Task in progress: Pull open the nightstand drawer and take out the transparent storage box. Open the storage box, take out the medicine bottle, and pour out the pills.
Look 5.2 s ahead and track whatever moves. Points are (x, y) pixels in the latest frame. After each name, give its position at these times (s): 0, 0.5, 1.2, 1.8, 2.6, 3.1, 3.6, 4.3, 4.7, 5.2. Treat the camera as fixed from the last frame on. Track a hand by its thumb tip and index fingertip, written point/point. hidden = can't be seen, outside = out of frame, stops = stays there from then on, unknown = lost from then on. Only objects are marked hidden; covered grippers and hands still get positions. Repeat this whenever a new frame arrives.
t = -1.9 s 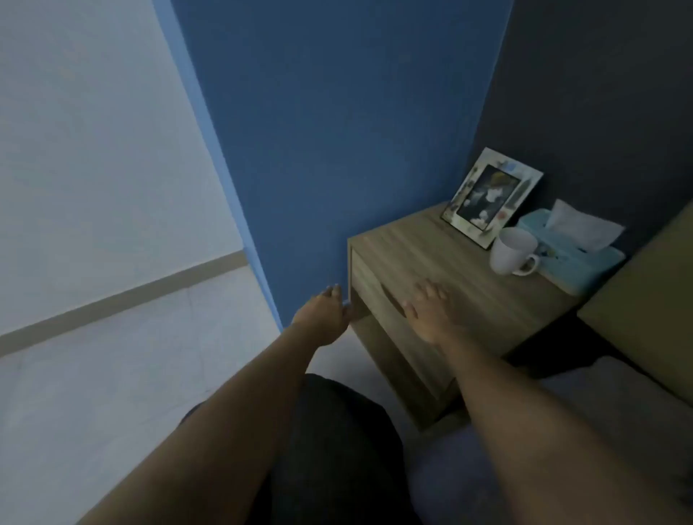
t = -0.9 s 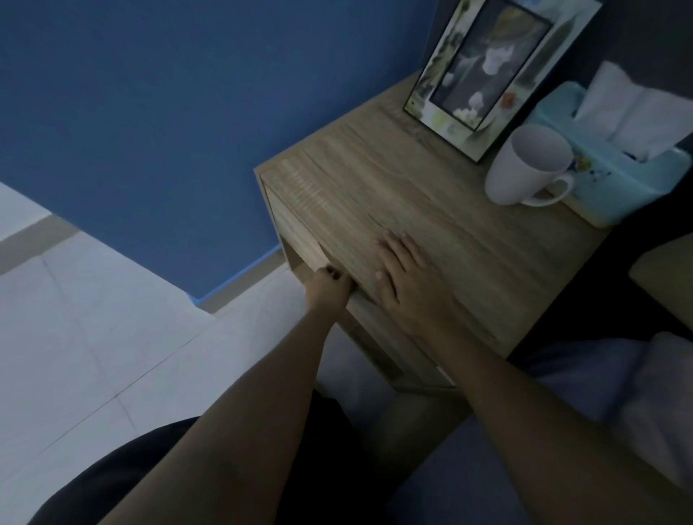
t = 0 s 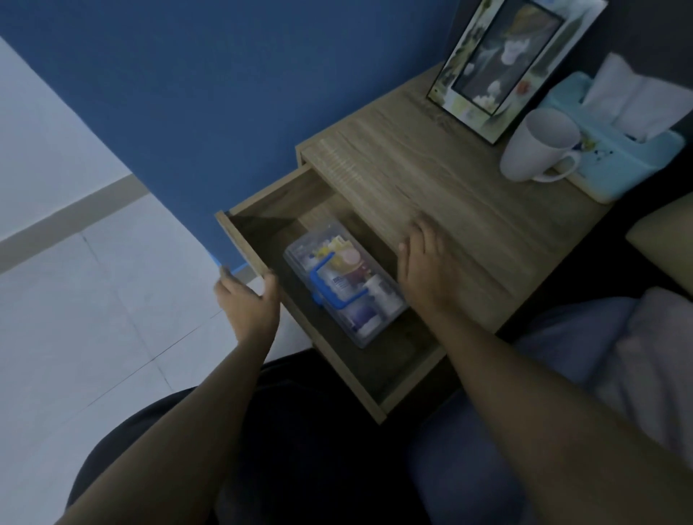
transparent storage box with blue handle: (344, 283) (344, 273) (333, 270) (412, 137) (419, 134) (418, 139) (415, 136) (424, 134) (418, 140) (423, 141)
left hand: (277, 265)/(239, 258) (322, 252)/(312, 237) (302, 218)/(274, 223) (342, 131)/(321, 143) (406, 173)/(403, 203) (389, 200)/(397, 206) (320, 157)/(330, 160) (362, 132)/(341, 125) (360, 139)/(338, 126) (360, 141)/(340, 127)
right hand: (397, 246)/(406, 230) (352, 296)/(409, 292) (343, 281)/(418, 279) (440, 147)/(473, 135) (448, 147)/(447, 123) (448, 146)/(446, 124) (426, 193)/(446, 121) (489, 52)/(491, 15) (467, 64)/(486, 20) (436, 132)/(444, 110)

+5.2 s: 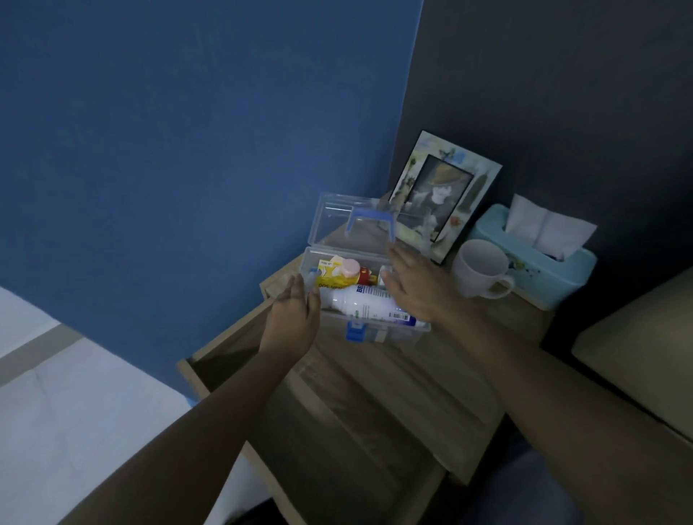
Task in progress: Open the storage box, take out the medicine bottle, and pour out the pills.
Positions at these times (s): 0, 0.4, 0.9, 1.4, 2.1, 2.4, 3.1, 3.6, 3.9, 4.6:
small clear pill bottle: (349, 274) (351, 274) (345, 266) (339, 257) (444, 340) (450, 352) (461, 359) (464, 368) (466, 370) (461, 363)
pink bottle cap: (350, 267) (354, 267) (349, 259) (342, 249) (451, 334) (457, 345) (461, 354) (464, 365) (464, 368) (450, 359)
left hand: (316, 288)/(297, 273) (348, 270)/(348, 263) (348, 277)/(345, 270) (351, 258)/(344, 242) (445, 337)/(439, 324) (452, 349)/(445, 342) (462, 343)/(447, 342) (470, 346)/(455, 345) (470, 356)/(449, 363) (451, 340)/(445, 358)
right hand: (384, 273)/(390, 250) (388, 287)/(393, 264) (385, 286)/(390, 261) (390, 277)/(391, 250) (434, 350)/(434, 313) (442, 357)/(446, 327) (450, 364)/(464, 335) (456, 374)/(470, 347) (457, 378)/(470, 350) (453, 377)/(463, 357)

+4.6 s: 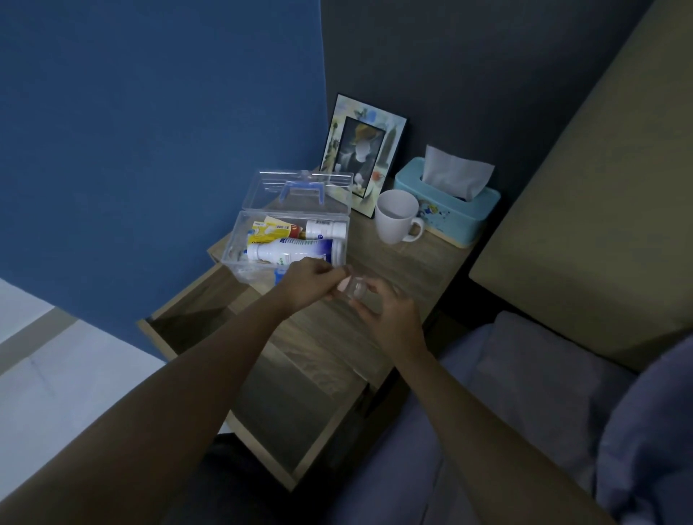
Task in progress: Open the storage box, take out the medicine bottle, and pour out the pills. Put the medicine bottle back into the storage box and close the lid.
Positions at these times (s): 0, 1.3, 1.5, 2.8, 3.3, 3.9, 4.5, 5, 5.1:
small clear pill bottle: (357, 288) (371, 313) stops
pink bottle cap: (344, 284) (350, 313) stops
white mug: (397, 217) (397, 217) (397, 217) (385, 236) (385, 262) (385, 264) (351, 254) stops
left hand: (347, 269)/(345, 285) (350, 322)/(344, 292) (337, 315)/(331, 291) (341, 322)/(332, 295) (340, 323)/(332, 295) (332, 309)/(324, 285) (252, 249)/(241, 231) (238, 229)/(244, 236) (236, 228)/(245, 236)
right hand: (352, 300)/(363, 284) (370, 332)/(384, 311) (390, 308)/(400, 296) (413, 246)/(406, 252) (412, 272)/(407, 278) (424, 263)/(410, 269) (351, 173)/(349, 192) (338, 180)/(351, 193) (339, 174)/(353, 183)

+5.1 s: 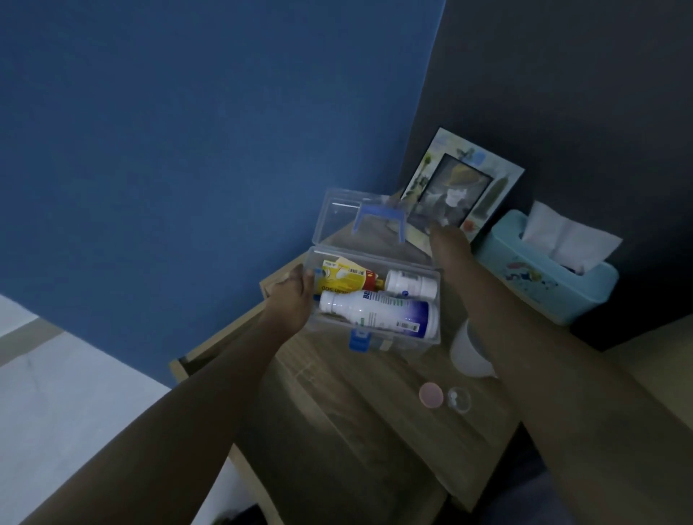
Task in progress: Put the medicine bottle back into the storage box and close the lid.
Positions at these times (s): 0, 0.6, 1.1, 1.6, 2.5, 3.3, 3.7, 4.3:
left hand: (309, 268)/(312, 275) (273, 250)/(301, 266) (316, 263)/(329, 275) (317, 264)/(325, 273) (353, 357)/(363, 344) (352, 343)/(355, 351) (354, 346)/(351, 340) (326, 320)/(319, 317)
right hand: (432, 219)/(440, 230) (434, 242)/(444, 239) (408, 319)/(415, 292) (361, 321)/(372, 271) (373, 307)/(373, 271) (364, 323)/(372, 272) stops

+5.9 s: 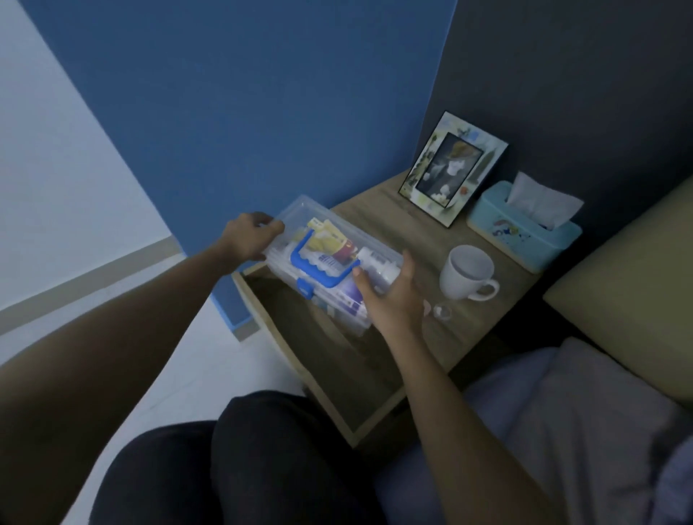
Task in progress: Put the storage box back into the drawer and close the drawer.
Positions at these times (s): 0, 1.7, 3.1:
wooden nightstand drawer: (325, 352) (325, 352) (341, 303)
transparent storage box with blue handle: (334, 265) (324, 320) hidden
left hand: (279, 226)/(278, 228) (294, 295)/(295, 283) (313, 258)/(318, 266)
right hand: (356, 271)/(405, 253) (332, 345)/(350, 320) (357, 303)/(365, 276)

